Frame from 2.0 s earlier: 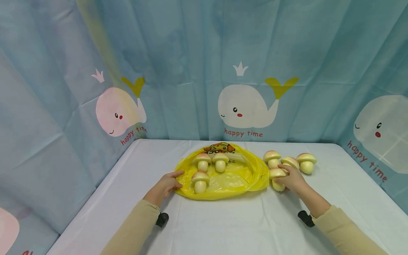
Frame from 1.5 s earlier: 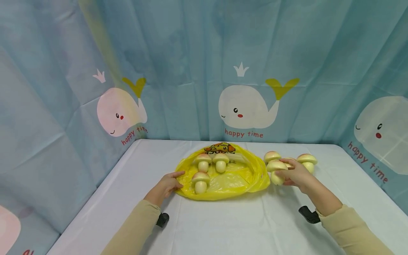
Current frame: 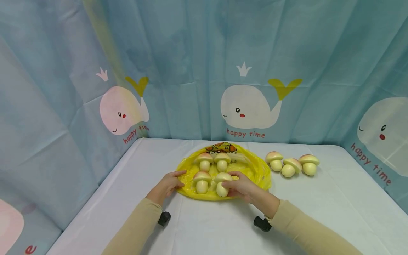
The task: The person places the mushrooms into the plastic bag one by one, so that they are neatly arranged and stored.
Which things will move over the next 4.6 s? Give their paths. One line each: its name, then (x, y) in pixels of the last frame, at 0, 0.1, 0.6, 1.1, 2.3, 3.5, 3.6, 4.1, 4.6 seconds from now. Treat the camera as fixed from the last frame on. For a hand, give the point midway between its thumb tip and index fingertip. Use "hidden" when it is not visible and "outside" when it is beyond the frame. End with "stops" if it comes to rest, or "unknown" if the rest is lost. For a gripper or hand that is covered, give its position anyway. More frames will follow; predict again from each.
right hand: (221, 181) (221, 184) (220, 180) (220, 180) (269, 157) (299, 146) (301, 147) (306, 154) (307, 157)

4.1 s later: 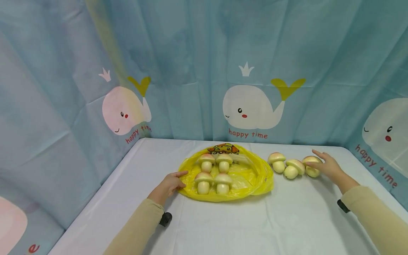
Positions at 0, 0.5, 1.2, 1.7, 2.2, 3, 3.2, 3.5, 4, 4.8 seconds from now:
cream toy mushroom: (312, 166) (312, 166) (316, 169) (320, 166) (313, 165) (291, 161) (284, 162) (276, 160) (256, 158) (236, 156)
right hand: (309, 156) (310, 158) (316, 162) (324, 160) (317, 158) (291, 155) (284, 155) (274, 155) (253, 153) (232, 153)

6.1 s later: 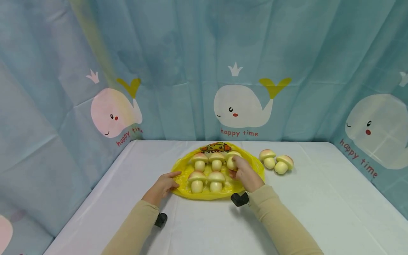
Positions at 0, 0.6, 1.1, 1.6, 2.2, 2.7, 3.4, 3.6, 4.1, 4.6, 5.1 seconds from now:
right hand: (229, 162) (227, 166) (229, 169) (233, 169) (237, 167) (242, 164) (260, 155) (266, 154) (282, 153) (283, 157) (283, 159)

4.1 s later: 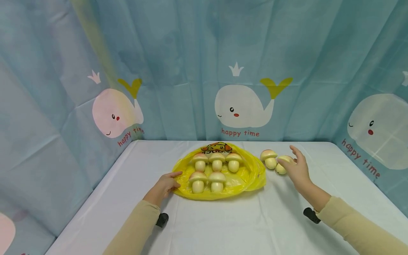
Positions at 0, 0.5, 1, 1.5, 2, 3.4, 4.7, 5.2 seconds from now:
cream toy mushroom: (284, 164) (284, 164) (284, 165) (284, 165) (284, 165) (277, 164) (251, 163) (240, 173)
right hand: (283, 153) (285, 157) (284, 159) (283, 160) (282, 161) (276, 160) (248, 159) (234, 171)

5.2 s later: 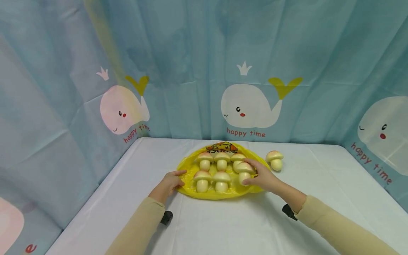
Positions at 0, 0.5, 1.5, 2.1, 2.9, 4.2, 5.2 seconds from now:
cream toy mushroom: (245, 174) (240, 181) stops
right hand: (239, 171) (234, 180) (233, 180) (235, 179) (206, 179) (199, 180) (241, 162)

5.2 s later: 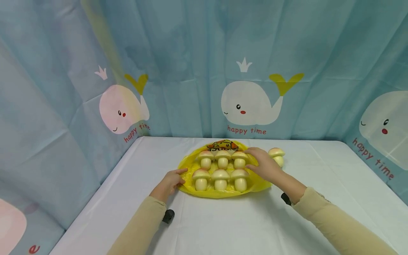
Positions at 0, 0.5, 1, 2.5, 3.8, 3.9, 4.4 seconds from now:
cream toy mushroom: (277, 157) (277, 157) (275, 157) (258, 163) (251, 171) stops
right hand: (243, 160) (264, 151) (270, 153) (255, 159) (251, 168) (250, 168) (247, 173)

